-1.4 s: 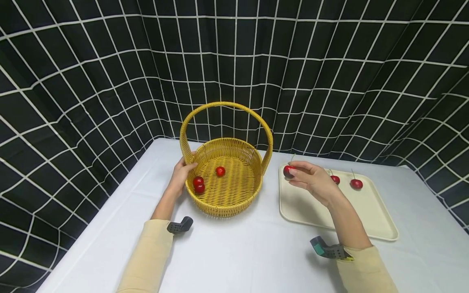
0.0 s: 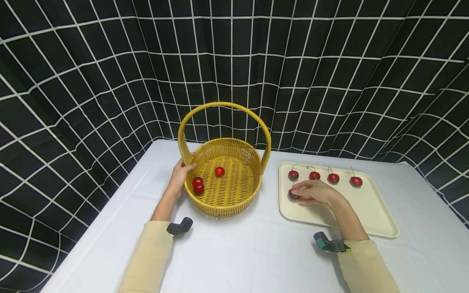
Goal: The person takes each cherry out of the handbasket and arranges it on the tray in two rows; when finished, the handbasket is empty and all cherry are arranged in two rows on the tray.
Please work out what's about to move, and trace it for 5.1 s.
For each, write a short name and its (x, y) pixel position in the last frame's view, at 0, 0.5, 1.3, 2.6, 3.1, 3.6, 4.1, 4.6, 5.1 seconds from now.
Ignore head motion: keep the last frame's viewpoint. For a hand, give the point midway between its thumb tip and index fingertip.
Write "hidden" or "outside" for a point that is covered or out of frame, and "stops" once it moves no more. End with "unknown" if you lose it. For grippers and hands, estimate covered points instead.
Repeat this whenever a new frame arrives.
right hand: (296, 191) (297, 192) (299, 192) (301, 189) (300, 189) (300, 188) (302, 188) (311, 178) (308, 164)

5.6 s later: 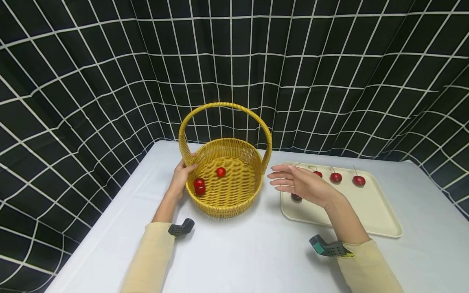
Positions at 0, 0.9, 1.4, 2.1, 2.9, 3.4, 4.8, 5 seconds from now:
bright red cherry: (221, 172) (221, 172) (221, 172) (221, 172) (221, 172) (220, 178) (214, 196) (214, 196)
right hand: (285, 169) (249, 155) (237, 148) (235, 145) (222, 153) (220, 162) (215, 190) (215, 191)

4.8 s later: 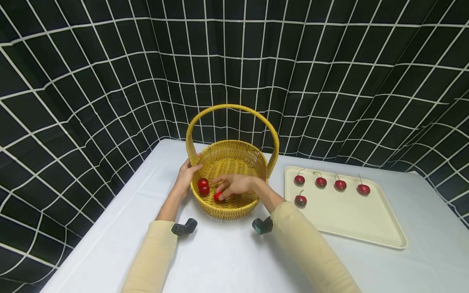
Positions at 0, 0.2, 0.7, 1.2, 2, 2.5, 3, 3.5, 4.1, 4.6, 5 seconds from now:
bright red cherry: (218, 197) (219, 197) (218, 194) (220, 187) (231, 179) (243, 176) (256, 180) (278, 182) (301, 189) (316, 200) (321, 204)
right hand: (220, 191) (220, 193) (218, 189) (221, 181) (234, 179) (245, 176) (258, 179) (281, 181) (305, 188) (318, 198) (323, 202)

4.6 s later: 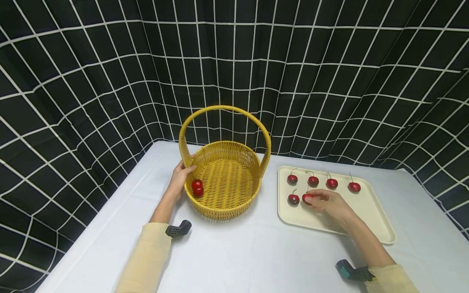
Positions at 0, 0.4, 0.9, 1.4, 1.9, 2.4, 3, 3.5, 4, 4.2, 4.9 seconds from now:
bright red cherry: (308, 199) (313, 202) stops
right hand: (311, 196) (315, 200) (317, 201) (320, 201) (322, 200) (324, 198) (331, 192) (328, 183) (317, 182) (311, 182) (293, 175)

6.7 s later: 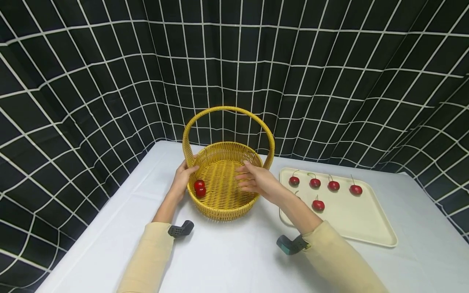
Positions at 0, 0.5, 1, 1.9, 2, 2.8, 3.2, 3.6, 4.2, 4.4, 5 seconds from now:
red cherry: (200, 192) (200, 192) (200, 192) (200, 192) (200, 192) (200, 192) (200, 195) (201, 192) (201, 189) (201, 189) (212, 183)
right hand: (245, 167) (235, 168) (229, 171) (214, 176) (213, 177) (203, 181) (201, 182) (200, 191) (203, 189) (203, 189) (215, 182)

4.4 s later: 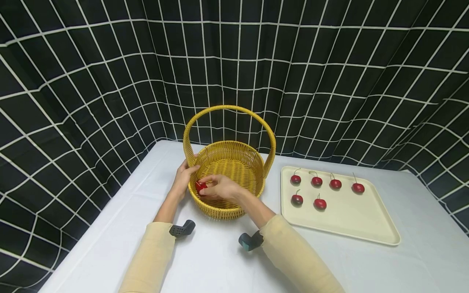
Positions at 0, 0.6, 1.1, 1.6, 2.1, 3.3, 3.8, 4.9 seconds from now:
red cherry: (202, 189) (213, 183) (226, 179) (239, 178) (251, 179) (298, 192) (317, 197) (343, 206)
right hand: (204, 189) (216, 182) (231, 178) (243, 177) (254, 178) (304, 189) (324, 194) (346, 205)

